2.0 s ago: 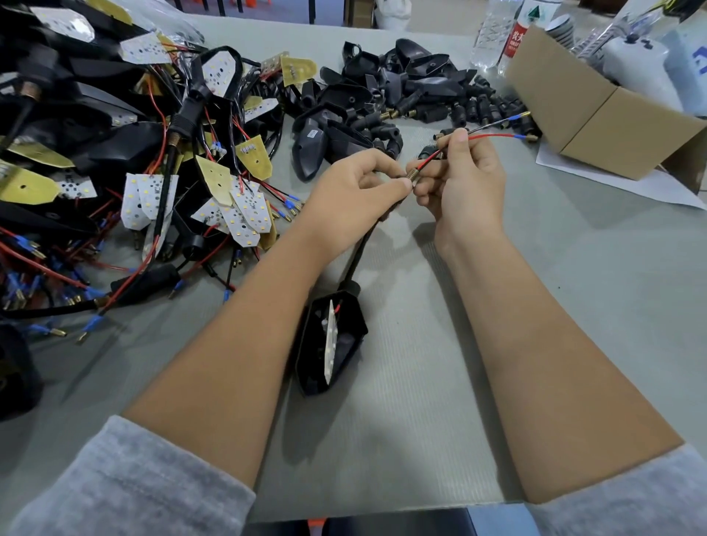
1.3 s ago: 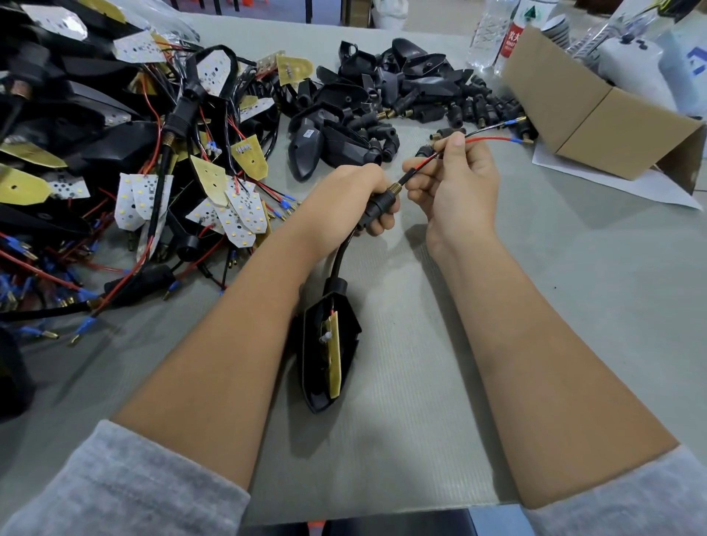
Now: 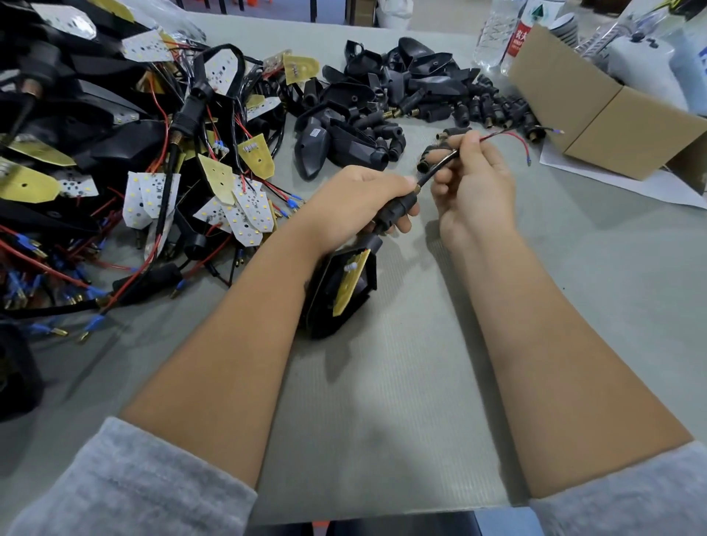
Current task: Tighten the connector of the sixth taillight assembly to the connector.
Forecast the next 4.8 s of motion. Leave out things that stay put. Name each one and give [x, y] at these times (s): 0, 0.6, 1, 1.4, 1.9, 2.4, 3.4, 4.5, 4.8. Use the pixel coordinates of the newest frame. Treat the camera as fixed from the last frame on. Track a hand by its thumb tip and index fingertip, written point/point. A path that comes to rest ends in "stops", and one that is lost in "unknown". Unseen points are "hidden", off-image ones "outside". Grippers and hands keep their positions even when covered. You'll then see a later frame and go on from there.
black taillight assembly with LED board, connector and wires: [345, 282] [358, 240] [351, 209] [349, 200] [374, 182] [375, 177] [377, 177] [372, 201] [365, 234]
left hand: [411, 179]/[418, 216] [375, 142]/[400, 155] [310, 117]/[339, 114] [331, 133]/[326, 114] [370, 155]/[339, 129] [373, 175]/[330, 128] [381, 197]/[328, 132] [372, 192]/[369, 131] [380, 221]/[424, 164]
right hand: [468, 138]/[450, 144] [401, 145]/[389, 162] [361, 203]/[360, 170] [370, 193]/[374, 189] [397, 168]/[387, 158] [388, 160]/[384, 160] [398, 182]/[391, 159] [397, 157]/[403, 176] [439, 126]/[415, 143]

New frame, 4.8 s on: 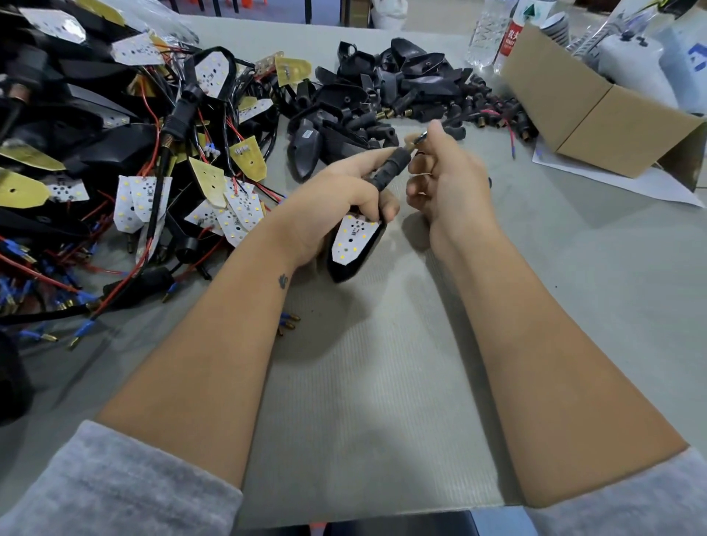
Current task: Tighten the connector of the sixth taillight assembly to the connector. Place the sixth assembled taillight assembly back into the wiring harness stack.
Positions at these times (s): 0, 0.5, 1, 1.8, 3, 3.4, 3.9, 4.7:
black taillight assembly with LED board, connector and wires: [357, 234] [353, 241] [345, 243] [343, 240] [354, 296] [347, 309] [353, 304] [330, 281]
left hand: [371, 221]/[414, 164] [395, 182]/[424, 175] [389, 187]/[415, 179] [377, 164]/[411, 173] [402, 190]/[413, 207] [396, 173]/[408, 194] [402, 189]/[407, 209] [377, 167]/[384, 185]
right hand: [430, 126]/[406, 143] [435, 138]/[416, 151] [448, 140]/[427, 151] [432, 137]/[414, 164] [451, 136]/[444, 142] [429, 111]/[414, 122] [455, 110]/[444, 125] [398, 151]/[376, 153]

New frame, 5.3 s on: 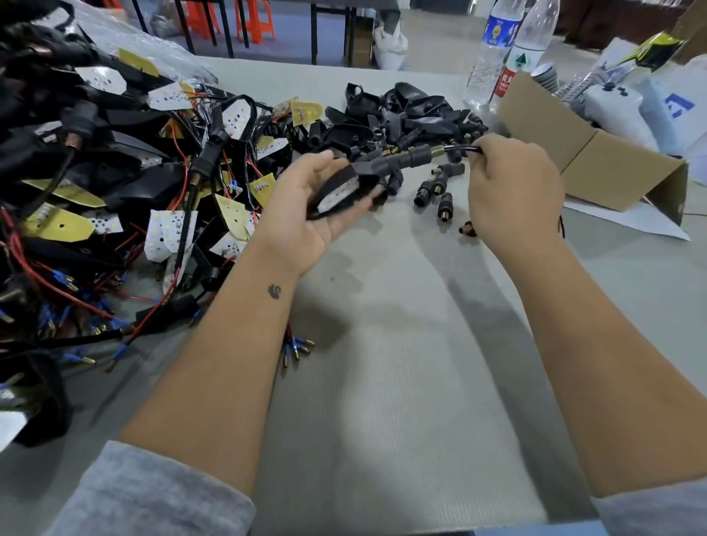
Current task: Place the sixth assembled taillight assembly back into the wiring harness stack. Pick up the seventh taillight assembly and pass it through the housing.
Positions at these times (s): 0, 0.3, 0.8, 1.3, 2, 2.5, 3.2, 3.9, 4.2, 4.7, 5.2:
black taillight assembly with LED board, connector and wires: [348, 188] [303, 169] [162, 74] [26, 17] [90, 50] stops
yellow-and-white LED board with cable: hidden hidden hidden hidden hidden [274, 287] [435, 187] [406, 175] [414, 188] [418, 173] [447, 176]
left hand: [336, 158]/[355, 170] [275, 154]/[277, 154] [174, 82]/[177, 92] [23, 78]/[62, 76] [292, 184]/[295, 177] [250, 172]/[247, 123] [378, 204]/[398, 183] [367, 179]/[375, 166] [384, 190]/[386, 156] [359, 183]/[364, 180] [365, 180]/[360, 202]
right hand: [487, 145]/[486, 161] [432, 186]/[436, 204] [295, 215]/[296, 244] [3, 182]/[3, 160] [340, 225]/[326, 223] [346, 219]/[330, 219] [423, 165]/[397, 185] [433, 157]/[417, 163] [434, 161]/[407, 174] [468, 155]/[451, 163] [502, 151]/[483, 158]

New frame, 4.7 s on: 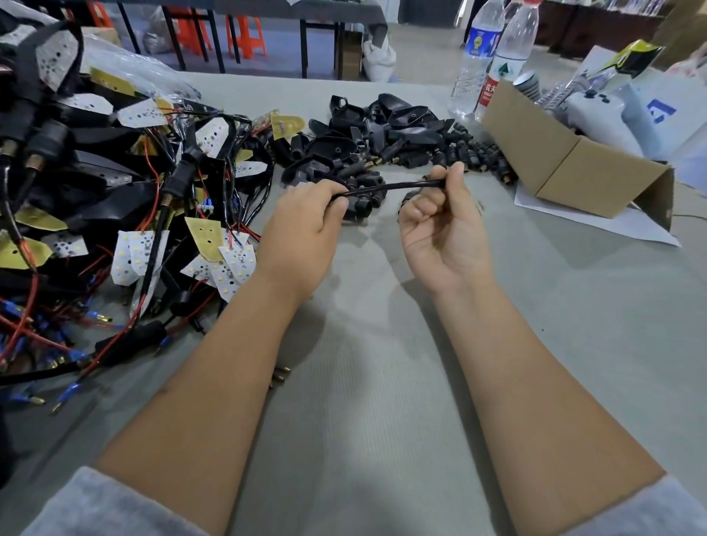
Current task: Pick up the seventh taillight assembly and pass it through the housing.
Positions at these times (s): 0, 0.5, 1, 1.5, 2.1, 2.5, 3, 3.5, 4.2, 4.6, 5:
yellow-and-white LED board with cable: [398, 186] [428, 188] [432, 191] [431, 195] [451, 191] [462, 194] [466, 191] [467, 194] [487, 189] [488, 188] [493, 194]
black plastic taillight housing: [300, 193] [300, 193] [300, 193] [295, 182] [309, 186] [337, 203] [361, 230] [340, 203] [358, 201] [361, 212] [347, 206]
left hand: [337, 197]/[344, 193] [342, 194]/[338, 217] [322, 196]/[325, 198] [311, 205]/[301, 171] [310, 189]/[305, 190] [334, 225]/[327, 187] [363, 247]/[372, 219] [323, 221]/[326, 164] [361, 240]/[344, 171] [347, 193]/[352, 200] [368, 232]/[344, 193]
right hand: [449, 166]/[431, 174] [484, 161]/[464, 168] [381, 189]/[363, 209] [370, 201]/[362, 213] [390, 187]/[376, 201] [379, 192]/[376, 197] [388, 188]/[376, 211] [388, 180]/[373, 196] [391, 201]/[387, 199] [392, 200]/[392, 194] [390, 196]/[388, 192]

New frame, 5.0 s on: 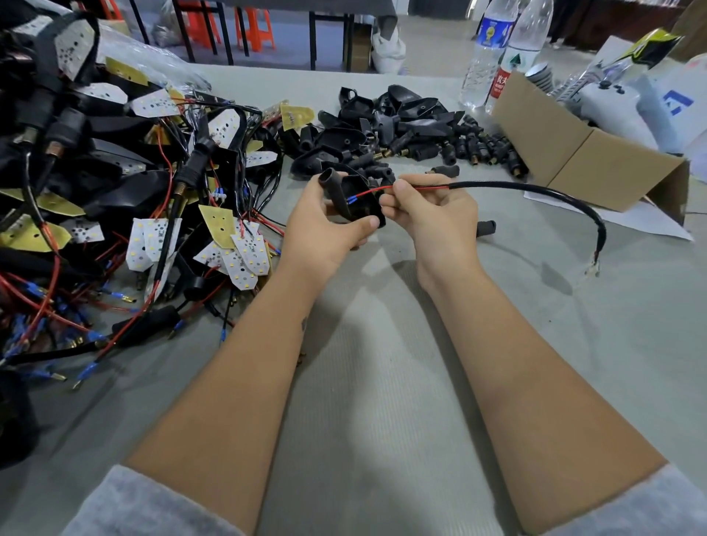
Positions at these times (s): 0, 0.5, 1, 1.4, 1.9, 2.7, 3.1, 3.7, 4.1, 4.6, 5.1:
yellow-and-white LED board with cable: [503, 185] [488, 183] [470, 192] [466, 194] [447, 204] [430, 195] [399, 175] [388, 172] [401, 184] [357, 202] [359, 194]
black plastic taillight housing: [356, 197] [354, 196] [350, 192] [360, 193] [360, 199] [367, 195] [373, 178] [353, 179] [356, 185] [358, 191] [363, 195]
left hand: [376, 222]/[353, 183] [374, 221]/[360, 184] [357, 208]/[369, 195] [332, 173]/[366, 167] [333, 176]/[360, 180] [333, 168]/[371, 172] [336, 167]/[351, 159] [312, 171]/[332, 165] [310, 172]/[333, 178] [316, 174]/[346, 178] [307, 176]/[326, 200]
right hand: [399, 185]/[397, 181] [395, 185]/[397, 179] [371, 202]/[367, 203] [364, 199]/[359, 208] [403, 173]/[398, 190] [384, 180]/[375, 190] [411, 174]/[401, 179] [391, 181]/[391, 189] [417, 177]/[415, 187] [372, 195]/[372, 225] [377, 186]/[397, 207]

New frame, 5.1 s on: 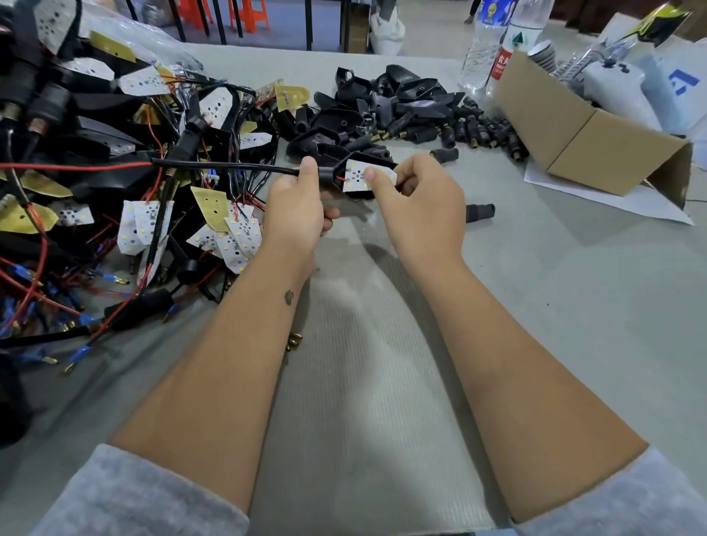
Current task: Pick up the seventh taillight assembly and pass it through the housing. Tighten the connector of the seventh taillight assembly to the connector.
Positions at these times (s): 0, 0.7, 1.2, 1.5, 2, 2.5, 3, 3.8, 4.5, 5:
yellow-and-white LED board with cable: [356, 176] [347, 202] [359, 265] [358, 274] [374, 270] [388, 286] [367, 329] [379, 335] [381, 346] [384, 367]
black plastic taillight housing: [360, 177] [355, 199] [361, 271] [359, 280] [373, 280] [387, 296] [381, 325] [385, 327] [389, 336] [392, 354]
black connector with brass thread: [421, 166] [421, 166] [421, 166] [421, 166] [421, 166] [421, 166] [421, 166] [402, 190] [389, 160] [377, 171]
left hand: [302, 157]/[322, 182] [307, 163]/[336, 179] [373, 205]/[377, 227] [376, 214]/[390, 229] [298, 162]/[316, 167] [260, 162]/[283, 160] [299, 158]/[314, 153] [334, 175]/[334, 179] [336, 166]/[354, 179] [341, 193]/[354, 173]
right hand: [374, 166]/[394, 188] [354, 196]/[359, 198] [366, 172]/[352, 190] [357, 176]/[345, 195] [362, 183]/[358, 211] [347, 190]/[348, 225] [377, 188]/[374, 207] [394, 205]/[389, 181] [392, 154]/[398, 164] [384, 165]/[389, 172]

